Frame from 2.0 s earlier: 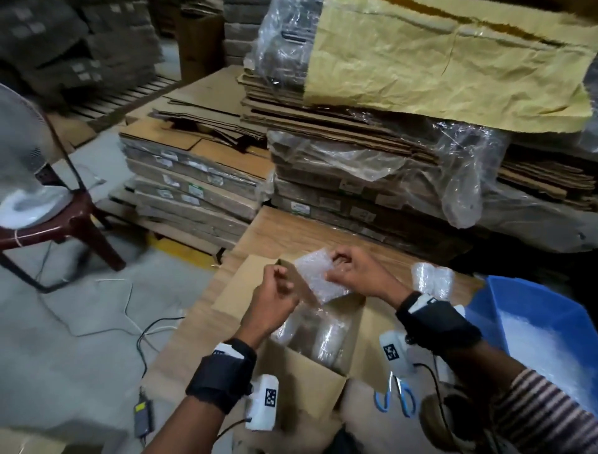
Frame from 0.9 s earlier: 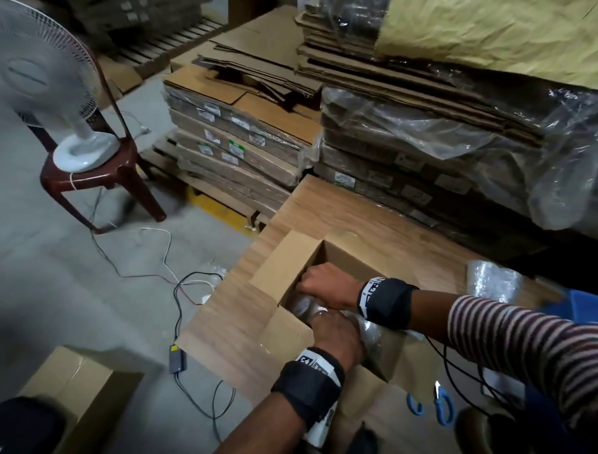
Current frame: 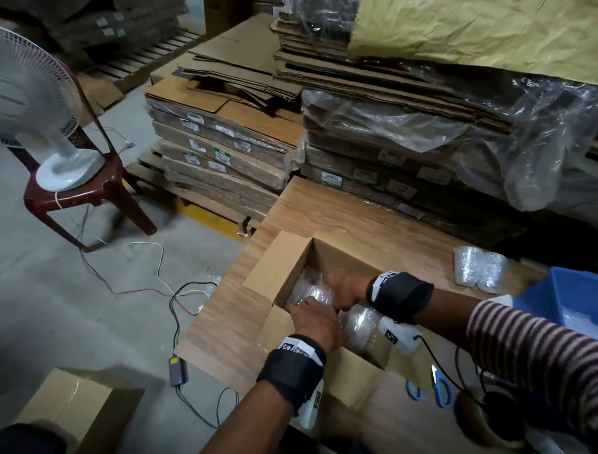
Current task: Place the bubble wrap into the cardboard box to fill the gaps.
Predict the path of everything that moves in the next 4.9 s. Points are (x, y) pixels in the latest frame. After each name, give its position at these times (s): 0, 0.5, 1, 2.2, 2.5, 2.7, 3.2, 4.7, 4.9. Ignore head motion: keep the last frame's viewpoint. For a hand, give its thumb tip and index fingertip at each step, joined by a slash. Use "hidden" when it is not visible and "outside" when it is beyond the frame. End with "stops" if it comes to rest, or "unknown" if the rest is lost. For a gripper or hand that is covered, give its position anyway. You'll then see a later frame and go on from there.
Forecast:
bubble wrap sheet: hidden hidden hidden hidden hidden outside (597, 372) outside outside
left hand: (342, 327)/(318, 309) (336, 324)/(321, 306) (335, 325)/(321, 311) (434, 313)/(429, 313) (550, 363)/(552, 362) outside (585, 394)/outside outside outside
right hand: (333, 308)/(334, 297) (298, 293)/(318, 304) (294, 287)/(309, 305) (487, 303)/(485, 311) (593, 367)/(592, 375) outside (587, 404)/(589, 379) outside outside

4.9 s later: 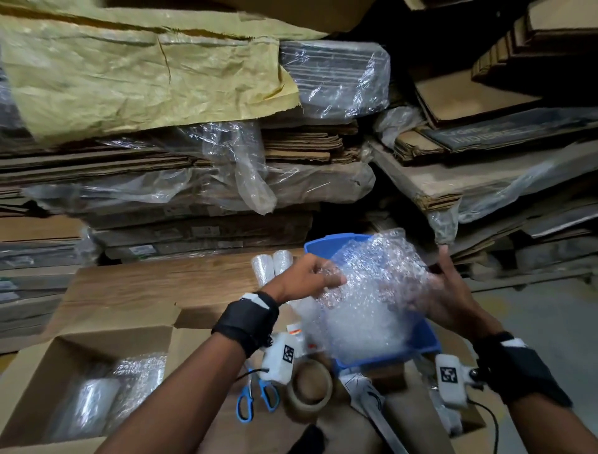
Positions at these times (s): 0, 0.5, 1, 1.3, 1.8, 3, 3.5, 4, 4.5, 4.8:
bubble wrap sheet: (372, 286) (330, 291) (298, 313) (267, 329) (234, 316) (116, 350) (114, 389) (123, 385) (122, 379) (129, 375)
left hand: (345, 279)/(336, 287) (316, 289)/(309, 270) (270, 307)/(274, 290) (236, 306)/(236, 309) (204, 333)/(204, 290) (50, 349)/(77, 347) (85, 402)/(93, 401) (97, 425)/(124, 417) (96, 425)/(117, 428) (94, 418)/(123, 411)
right hand: (436, 245)/(386, 268) (354, 272)/(345, 268) (322, 297)/(314, 292) (307, 305)/(282, 312) (243, 315)/(255, 282) (115, 344)/(121, 313) (112, 372)/(100, 367) (109, 365)/(111, 360) (141, 372)/(139, 378) (131, 382)/(150, 378)

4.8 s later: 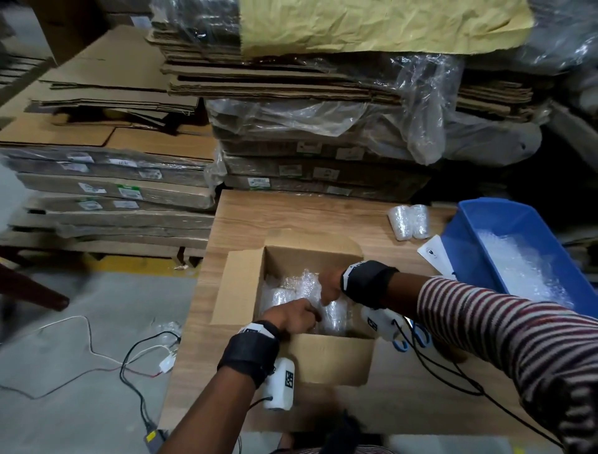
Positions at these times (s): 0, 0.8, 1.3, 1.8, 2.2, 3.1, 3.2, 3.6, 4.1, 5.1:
bubble wrap sheet: hidden hidden hidden hidden (517, 269) (547, 266) (571, 270) (560, 275) (534, 279) (469, 251)
left hand: (309, 319)/(321, 319) (304, 304)/(318, 306) (336, 264)/(346, 263) (452, 254)/(466, 256) (510, 269)/(525, 269) (538, 267)/(530, 227) (567, 270)/(547, 249) (559, 246)/(548, 253) (523, 263)/(508, 268) (457, 225)/(467, 220)
right hand: (320, 297)/(331, 296) (322, 300)/(329, 294) (362, 254)/(363, 264) (498, 256)/(495, 262) (518, 278)/(515, 272) (557, 259)/(559, 262) (581, 258)/(575, 259) outside/(561, 236) (564, 262)/(529, 257) (589, 246)/(582, 242)

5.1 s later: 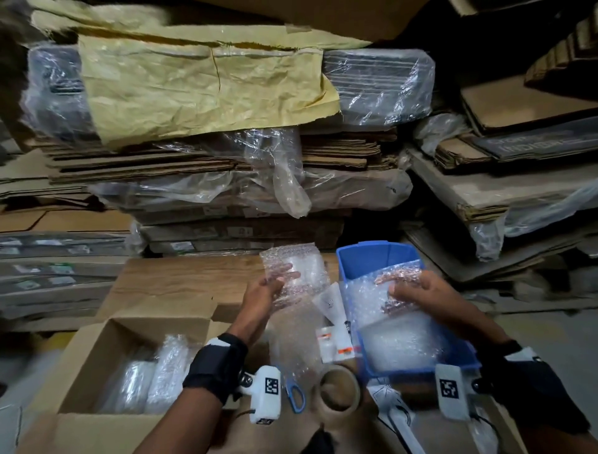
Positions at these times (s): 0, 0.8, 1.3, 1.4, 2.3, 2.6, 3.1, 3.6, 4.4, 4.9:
bubble wrap sheet: (297, 304) (327, 303) (329, 301) (333, 306) (317, 323) (304, 321) (234, 318) (168, 304) (149, 316) (182, 359)
bubble wrap sheet: (383, 295) (399, 318) stops
left hand: (281, 279)/(293, 273) (317, 293)/(321, 279) (312, 281)/(312, 271) (318, 308)/(314, 281) (287, 287)/(293, 273) (284, 327)/(285, 302) (206, 313)/(216, 305) (157, 326)/(163, 303) (139, 311)/(150, 305) (168, 382)/(192, 362)
right hand: (388, 289)/(379, 286) (337, 269)/(350, 266) (343, 303)/(337, 295) (347, 296)/(340, 283) (332, 314)/(333, 284) (315, 300)/(313, 288) (245, 320)/(247, 305) (168, 292)/(176, 282) (156, 316)/(160, 303) (179, 357)/(196, 326)

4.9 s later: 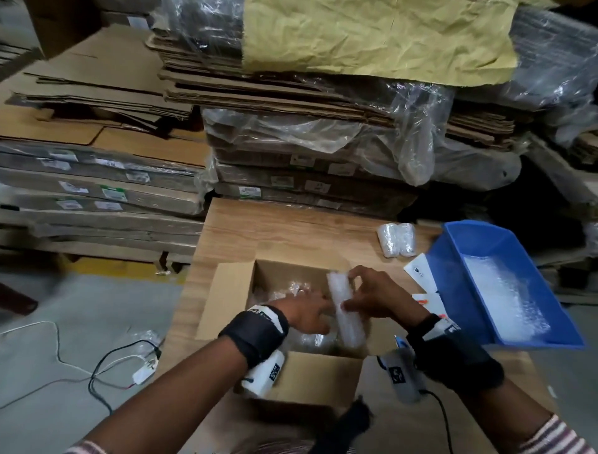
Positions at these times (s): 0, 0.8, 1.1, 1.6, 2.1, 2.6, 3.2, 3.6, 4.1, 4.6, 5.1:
bubble wrap sheet: (345, 309) (335, 334) (331, 338) (329, 339) (332, 325) (332, 325) (332, 325) (332, 325) (332, 325) hidden hidden
bubble wrap sheet: (503, 297) (503, 297) (503, 297) (503, 297) (503, 297) (503, 297) (503, 297) (491, 292) (504, 297) (553, 292) (526, 294)
left hand: (328, 328)/(337, 312) (316, 330)/(316, 319) (311, 334)/(312, 321) (318, 338)/(317, 320) (327, 315)/(332, 309) (397, 288)/(405, 289) (502, 303)/(513, 304) (486, 303)/(489, 303) (497, 295)/(494, 259) (537, 260)/(535, 265) (500, 272)/(485, 252)
right hand: (343, 307)/(347, 279) (326, 311)/(331, 297) (323, 314)/(329, 306) (327, 321)/(330, 316) (344, 277)/(342, 277) (440, 286)/(445, 287) (502, 310)/(504, 304) (491, 328)/(487, 294) (519, 293)/(514, 298) (592, 260)/(576, 277) (583, 283)/(560, 275)

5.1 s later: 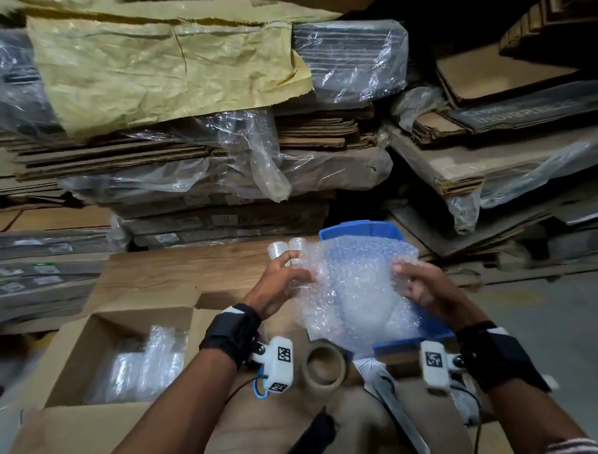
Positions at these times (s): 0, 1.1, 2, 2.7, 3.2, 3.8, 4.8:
bubble wrap sheet: (355, 292) (309, 310) (264, 317) (240, 312) (225, 313) (212, 312) (158, 312)
left hand: (315, 276)/(309, 258) (269, 296)/(274, 293) (260, 303)/(272, 285) (223, 306)/(220, 301) (193, 293)/(201, 301) (196, 322)/(198, 302) (167, 320)/(156, 307)
right hand: (390, 270)/(388, 264) (364, 275)/(341, 296) (287, 276)/(294, 239) (270, 299)/(254, 297) (234, 309)/(246, 278) (232, 304)/(220, 300) (162, 314)/(155, 299)

